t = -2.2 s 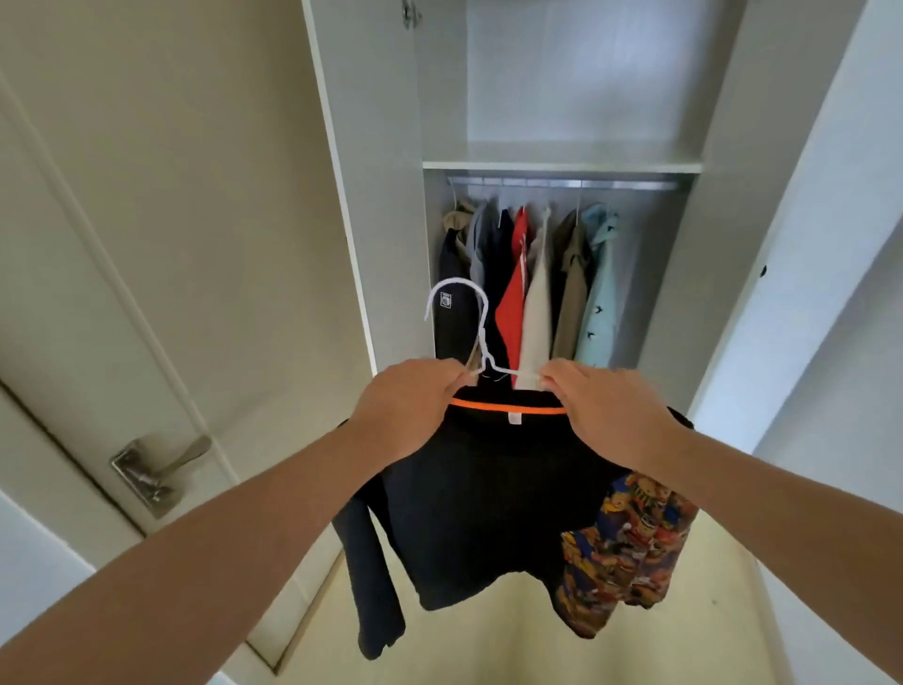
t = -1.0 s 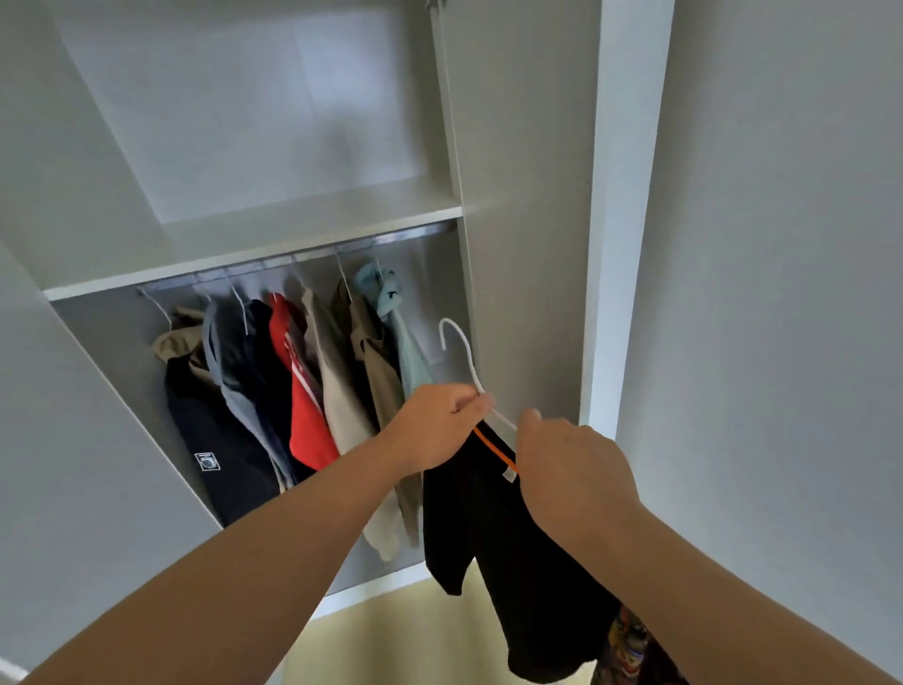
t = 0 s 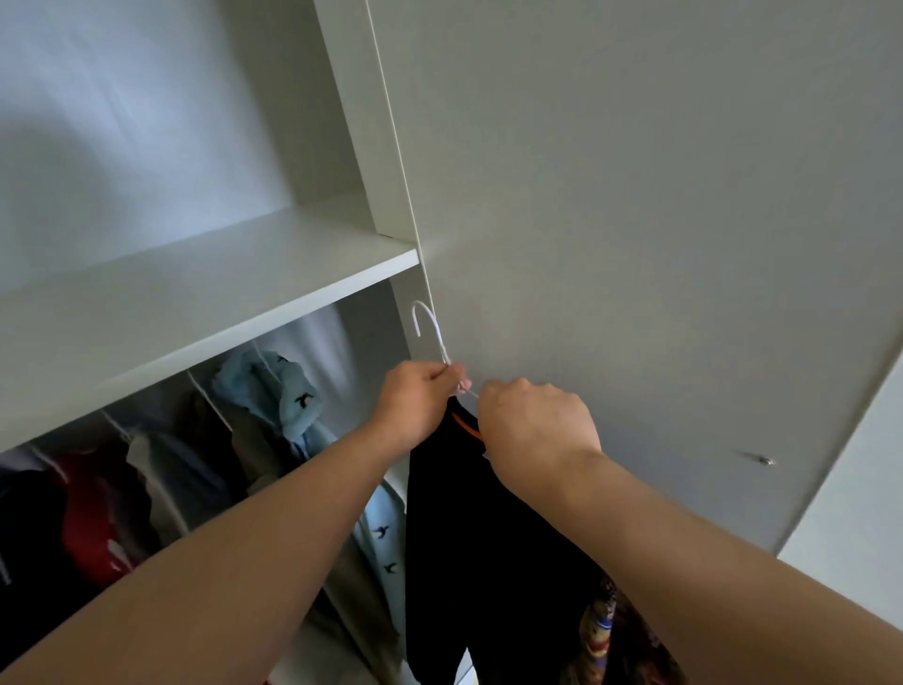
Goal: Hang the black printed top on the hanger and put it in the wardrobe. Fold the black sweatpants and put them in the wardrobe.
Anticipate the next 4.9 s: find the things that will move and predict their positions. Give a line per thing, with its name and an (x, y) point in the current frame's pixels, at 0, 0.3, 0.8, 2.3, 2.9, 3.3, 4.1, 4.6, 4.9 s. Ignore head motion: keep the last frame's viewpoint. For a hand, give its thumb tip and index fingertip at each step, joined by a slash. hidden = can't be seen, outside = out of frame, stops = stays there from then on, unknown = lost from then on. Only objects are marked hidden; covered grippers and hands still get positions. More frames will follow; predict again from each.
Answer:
black printed top on a white hanger: (505, 565) (476, 523) (425, 469) (379, 435) (357, 426) (380, 429) (363, 469) (363, 469) hidden
left hand: (457, 364)/(470, 389) (422, 353)/(434, 371) (375, 338)/(389, 353) (342, 325)/(352, 334) (332, 348)/(330, 359) (346, 361)/(335, 367) (559, 555)/(572, 563) unknown
right hand: (503, 417)/(496, 410) (468, 395)/(454, 385) (442, 419)/(431, 416) (412, 387)/(402, 390) (377, 382)/(371, 389) (417, 395)/(406, 392) (663, 654)/(635, 665) unknown

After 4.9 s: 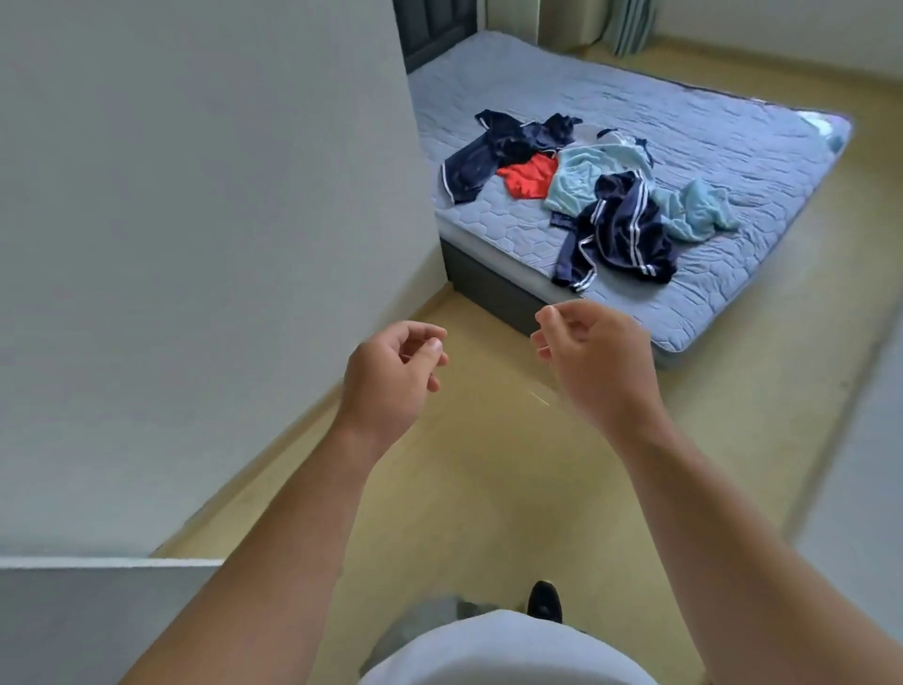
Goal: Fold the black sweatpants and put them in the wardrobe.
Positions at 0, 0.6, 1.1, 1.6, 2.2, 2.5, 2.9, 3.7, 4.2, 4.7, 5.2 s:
dark sweatpants with white side stripes: (618, 230) (618, 230) (618, 230) (618, 230) (625, 231) (631, 209) (626, 149) (614, 85) (613, 75) (640, 81) (648, 68)
left hand: (428, 341)/(444, 339) (534, 191)/(542, 191) (598, 160)/(605, 161) (617, 164)/(625, 164) (609, 197)/(618, 196) (616, 183)/(623, 182) (621, 128)/(624, 113) outside outside outside outside
right hand: (548, 308)/(536, 331) (611, 194)/(602, 206) (650, 199)/(646, 207) (654, 228)/(651, 232) (655, 254)/(650, 253) (645, 221)/(652, 215) (639, 103)/(644, 96) (636, 55)/(684, 43) (635, 32)/(639, 24) outside outside/(704, 0)

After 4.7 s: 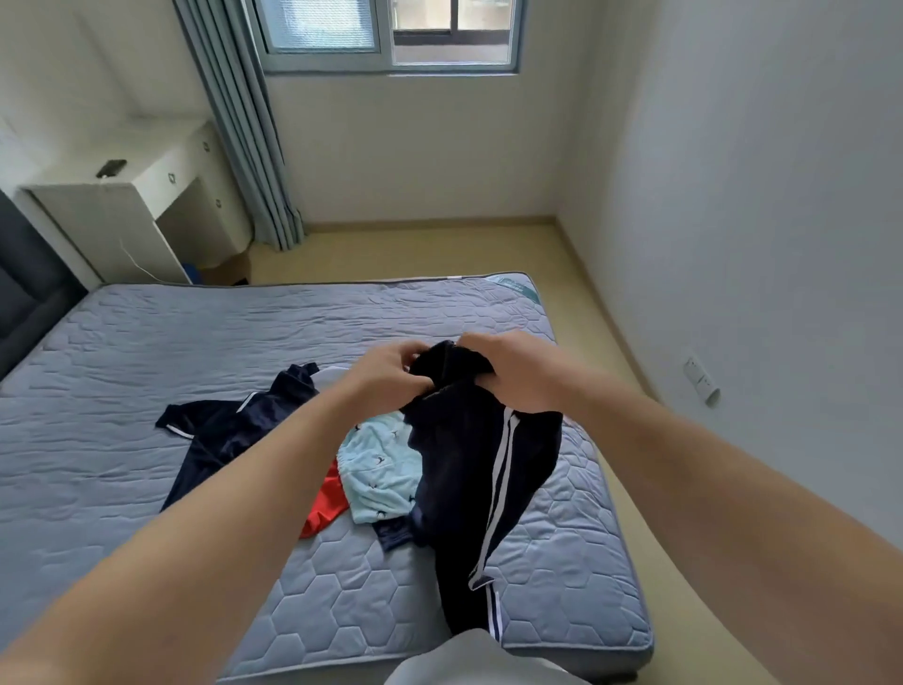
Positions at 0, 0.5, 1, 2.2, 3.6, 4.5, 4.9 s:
dark sweatpants with white side stripes: (477, 459) (482, 444) (513, 337) (531, 387) (550, 352) (567, 411) (543, 387)
left hand: (428, 388)/(445, 361) (391, 316)/(427, 328) (413, 122)/(432, 111) (481, 168)/(452, 161) (569, 188)/(563, 168) (540, 260)/(544, 264) (525, 218)/(520, 213)
right hand: (478, 372)/(464, 358) (562, 388)/(538, 383) (651, 140)/(631, 120) (696, 201)/(693, 195) (583, 167)/(598, 168) (623, 272)/(598, 287) (567, 228)/(583, 208)

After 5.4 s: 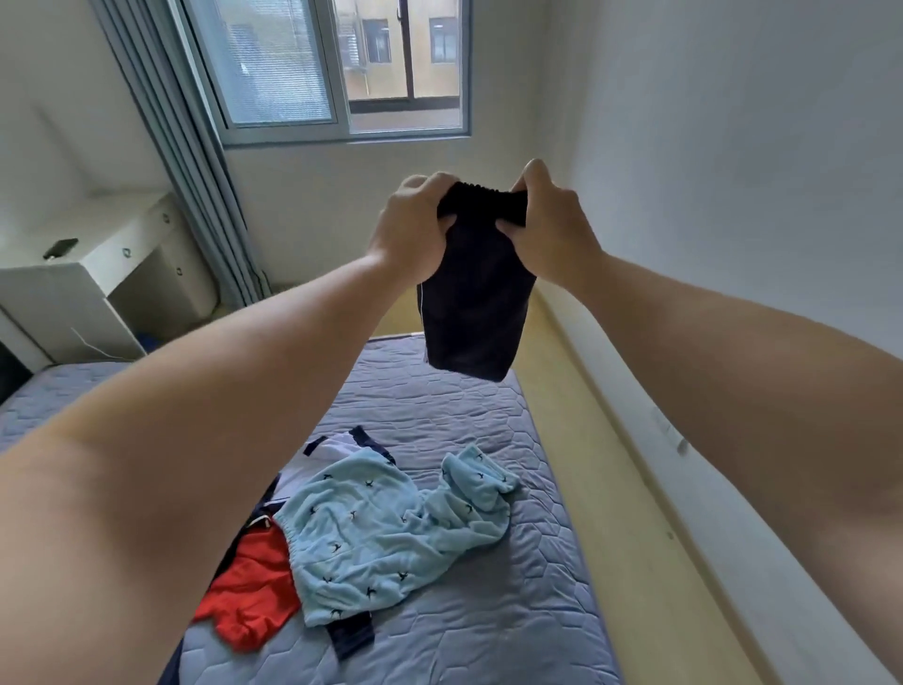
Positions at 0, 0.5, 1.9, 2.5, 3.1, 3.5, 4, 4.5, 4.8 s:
dark sweatpants with white side stripes: (473, 297) (497, 476) outside (500, 615) (494, 565) (497, 563) (507, 559) stops
left hand: (443, 218)/(456, 190) (475, 512)/(473, 488) outside outside (491, 590)/(485, 609) (500, 596)/(479, 605) (512, 630)/(508, 618) (511, 614)/(510, 612) (523, 586)/(520, 585)
right hand: (504, 222)/(523, 200) (524, 507)/(524, 486) outside (542, 639)/(549, 639) (531, 512)/(526, 511) (507, 492)/(511, 494) (535, 489)/(535, 492) (530, 495)/(542, 472) (522, 501)/(518, 483)

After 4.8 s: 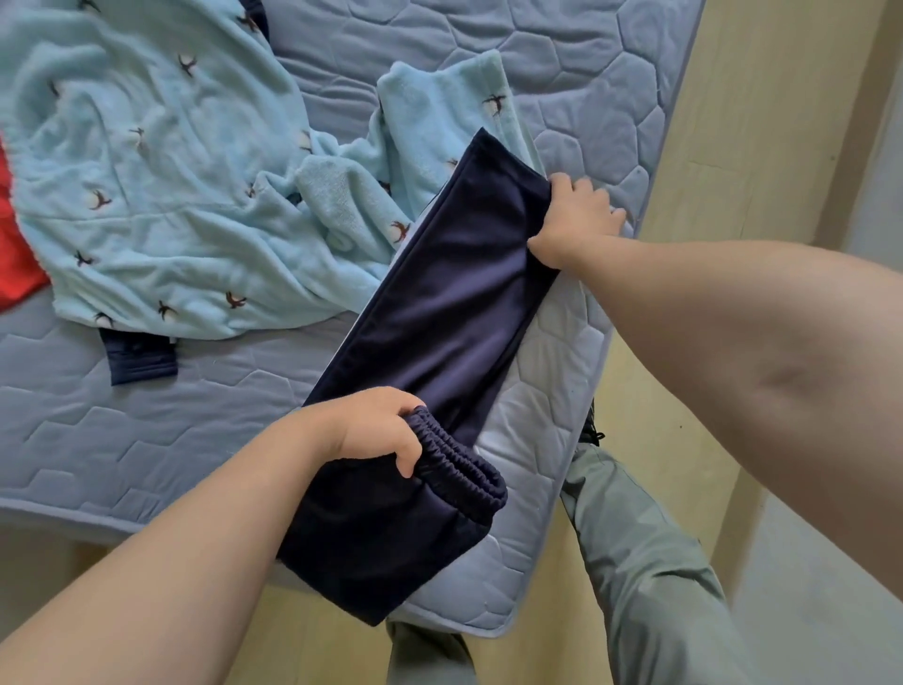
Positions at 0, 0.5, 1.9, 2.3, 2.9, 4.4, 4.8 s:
dark sweatpants with white side stripes: (430, 367) (458, 355) (458, 297) (419, 340) (391, 420) (392, 408) (388, 425)
left hand: (406, 472)/(413, 449) (502, 251)/(515, 223) (496, 308)/(419, 278) (511, 324)/(416, 261) (401, 355)/(402, 342) (345, 417)/(350, 450) (339, 458)/(344, 457)
right hand: (538, 242)/(553, 196) (537, 190)/(559, 200) (511, 193)/(541, 190) (466, 262)/(479, 239) (395, 384)/(384, 310) (411, 349)/(436, 321) (406, 354)/(438, 339)

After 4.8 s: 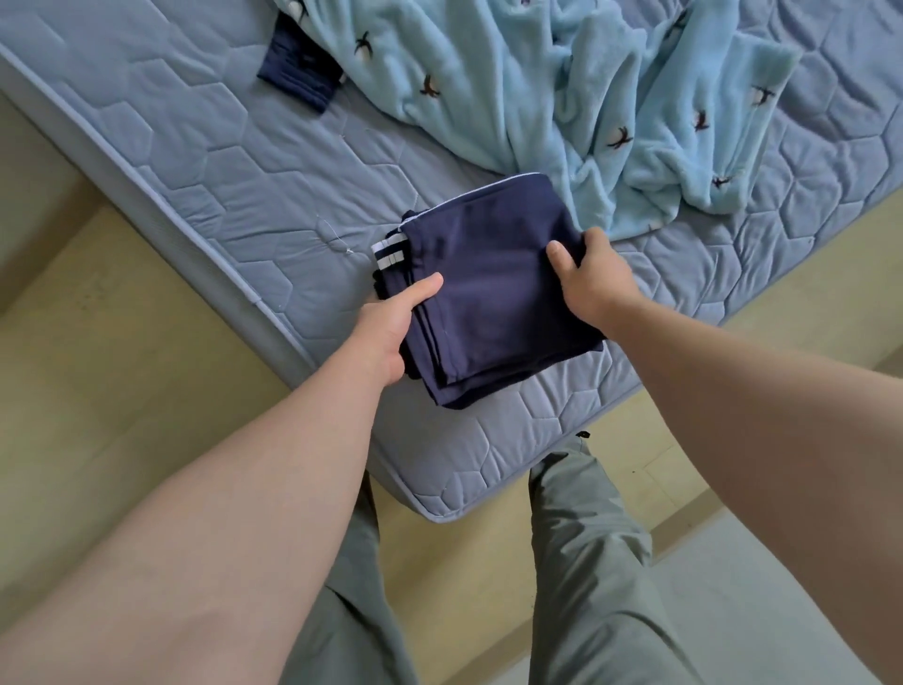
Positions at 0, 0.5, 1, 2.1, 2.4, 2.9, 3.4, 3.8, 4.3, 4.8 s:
dark sweatpants with white side stripes: (491, 290) outside hidden hidden hidden hidden hidden hidden hidden hidden

